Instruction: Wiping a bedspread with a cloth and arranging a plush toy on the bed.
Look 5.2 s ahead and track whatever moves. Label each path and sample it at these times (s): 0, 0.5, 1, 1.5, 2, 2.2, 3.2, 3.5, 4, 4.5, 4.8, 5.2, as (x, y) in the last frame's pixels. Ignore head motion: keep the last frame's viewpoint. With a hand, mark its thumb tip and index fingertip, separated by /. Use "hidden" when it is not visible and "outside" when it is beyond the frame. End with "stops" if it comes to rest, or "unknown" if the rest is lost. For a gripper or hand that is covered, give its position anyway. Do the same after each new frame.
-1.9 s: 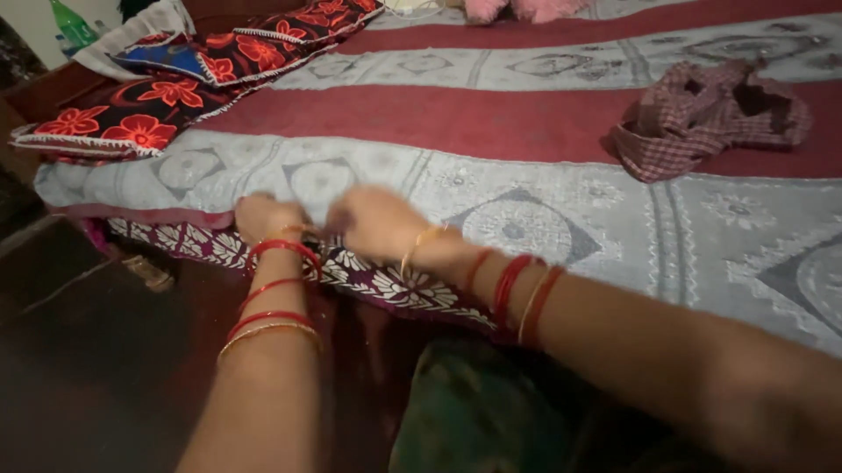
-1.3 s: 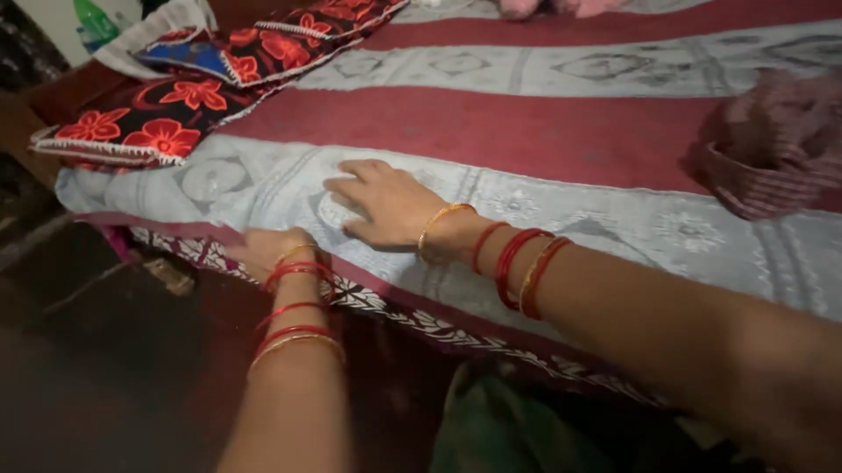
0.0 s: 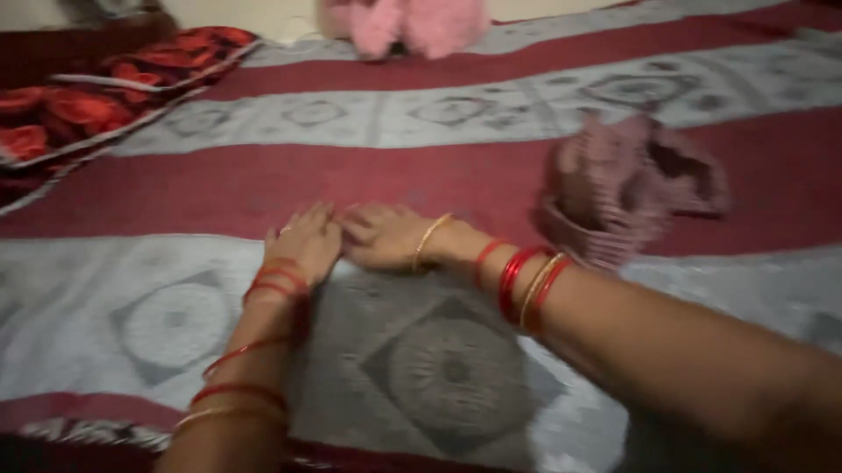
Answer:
pink plush teddy bear: (401, 24) (401, 24) (401, 24) (401, 24) (401, 24) outside outside (475, 1) outside hidden outside (487, 44)
left hand: (327, 229)/(320, 203) (403, 212)/(412, 215) (410, 108)/(402, 85) (426, 74)/(420, 52) (447, 78)/(425, 44) (450, 84)/(436, 48) (432, 34)/(391, 25) (386, 138)/(347, 133) outside outside outside outside
right hand: (356, 243)/(355, 212) (438, 278)/(417, 257) (424, 97)/(424, 86) (427, 100)/(422, 86) (440, 73)/(457, 31) (449, 70)/(456, 35) outside (465, 17)/(518, 16) outside outside (359, 210)/(350, 198) outside

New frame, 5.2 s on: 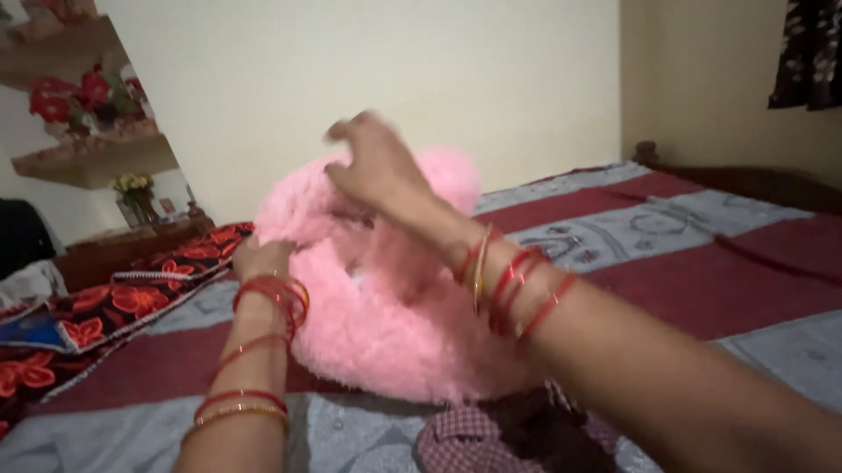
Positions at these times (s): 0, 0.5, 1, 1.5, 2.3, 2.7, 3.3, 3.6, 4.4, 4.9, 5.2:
pink plush teddy bear: (388, 289) (382, 268) (373, 305) (377, 327) (399, 292) (390, 274) (358, 162) (369, 234) (380, 330) (385, 343) (390, 344)
left hand: (293, 241)/(276, 231) (269, 232)/(290, 206) (252, 203)/(276, 214) (257, 211)/(279, 242) (406, 270)/(394, 261) (416, 244)/(342, 155) (350, 99)/outside (321, 149)/(247, 131) (326, 190)/(216, 190) (308, 199)/(253, 180) (299, 205)/(249, 193)
right hand: (333, 168)/(332, 136) (394, 109)/(440, 123) (307, 217)/(342, 163) (324, 240)/(315, 226) (436, 281)/(459, 228) (419, 218)/(409, 185) (346, 27)/outside (354, 99)/(332, 41) (387, 206)/(368, 171) (294, 181)/(285, 157) (338, 171)/(342, 151)

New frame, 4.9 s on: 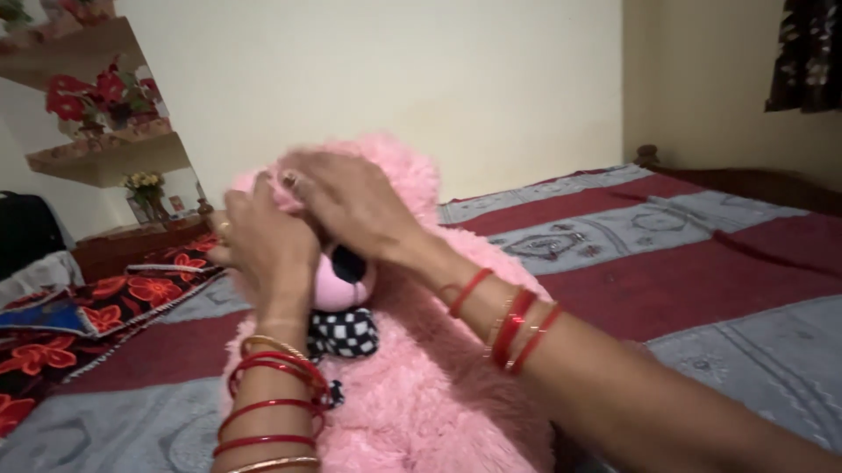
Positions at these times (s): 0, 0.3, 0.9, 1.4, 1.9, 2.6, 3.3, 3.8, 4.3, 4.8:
pink plush teddy bear: (388, 342) (393, 342) (387, 344) (377, 349) (379, 342) (380, 327) (202, 137) (114, 234) (127, 282) (117, 274)
left hand: (319, 198)/(267, 180) (311, 203)/(263, 192) (256, 192)/(247, 214) (269, 191)/(251, 192) (329, 247)/(283, 238) (361, 337)/(280, 332) (155, 110)/(40, 101) (93, 188)/(7, 187) (142, 289)/(107, 259) (144, 263)/(92, 261)
right hand: (308, 181)/(299, 158) (348, 172)/(352, 154) (303, 202)/(314, 194) (325, 316)/(318, 241) (365, 282)/(355, 237) (423, 323)/(448, 282) (231, 119)/(237, 66) (163, 196)/(154, 171) (156, 288)/(159, 267) (138, 264)/(128, 244)

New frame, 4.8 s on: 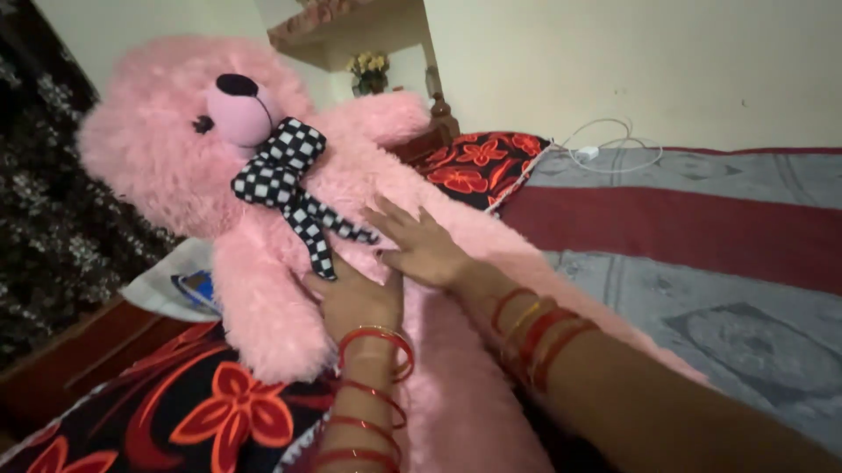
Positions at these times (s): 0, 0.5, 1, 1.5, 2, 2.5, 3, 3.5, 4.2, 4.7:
pink plush teddy bear: (349, 236) (430, 301) hidden hidden hidden hidden hidden hidden hidden hidden
left hand: (397, 263)/(320, 246) (497, 398)/(399, 334) (587, 386)/(517, 329) outside unknown
right hand: (383, 251)/(369, 209) (446, 277)/(442, 219) (621, 385)/(617, 310) outside unknown

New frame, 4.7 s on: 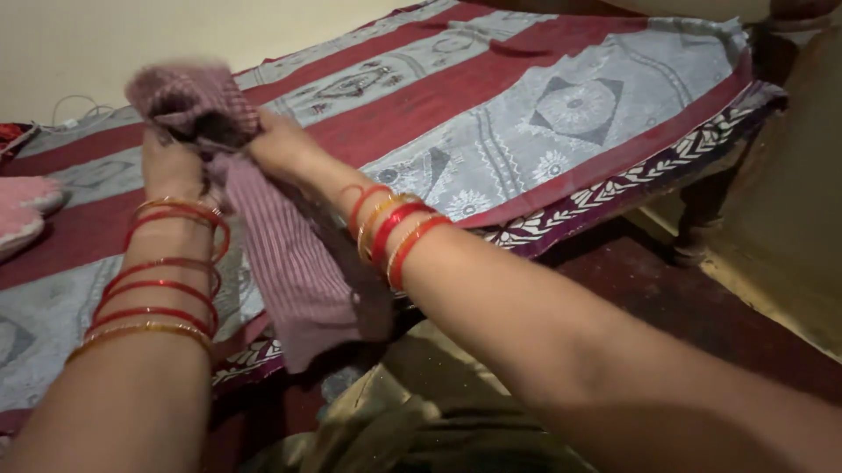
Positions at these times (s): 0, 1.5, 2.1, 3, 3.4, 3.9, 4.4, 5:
maroon checked cloth: (263, 210) (279, 167) (255, 116) (344, 48) (378, 43) (414, 15) (413, 26) (432, 38)
left hand: (191, 142)/(170, 109) (236, 161)/(218, 164) (233, 105)/(218, 111) (302, 88)/(284, 82) (312, 88)/(290, 89) (368, 54)/(353, 53) (386, 59)/(376, 54) (413, 39)/(404, 8)
right hand: (231, 154)/(229, 118) (294, 188)/(274, 175) (258, 111)/(243, 107) (353, 55)/(342, 42) (382, 47)/(375, 42) (426, 27)/(417, 15) (424, 26)/(418, 21) (438, 42)/(425, 32)

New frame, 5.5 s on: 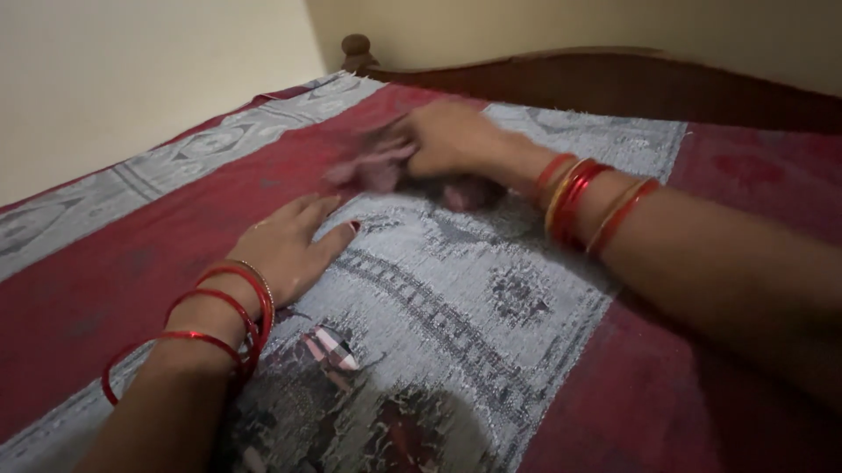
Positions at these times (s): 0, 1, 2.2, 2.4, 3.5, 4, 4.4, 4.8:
maroon checked cloth: (388, 164) (474, 111) (635, 131) (688, 111) hidden hidden hidden hidden
left hand: (350, 231)/(334, 201) (352, 220)/(323, 190) (584, 201)/(514, 162) (570, 197)/(509, 163) unknown
right hand: (397, 178)/(374, 147) (502, 111)/(491, 84) (706, 167)/(655, 123) (748, 175)/(690, 138) unknown

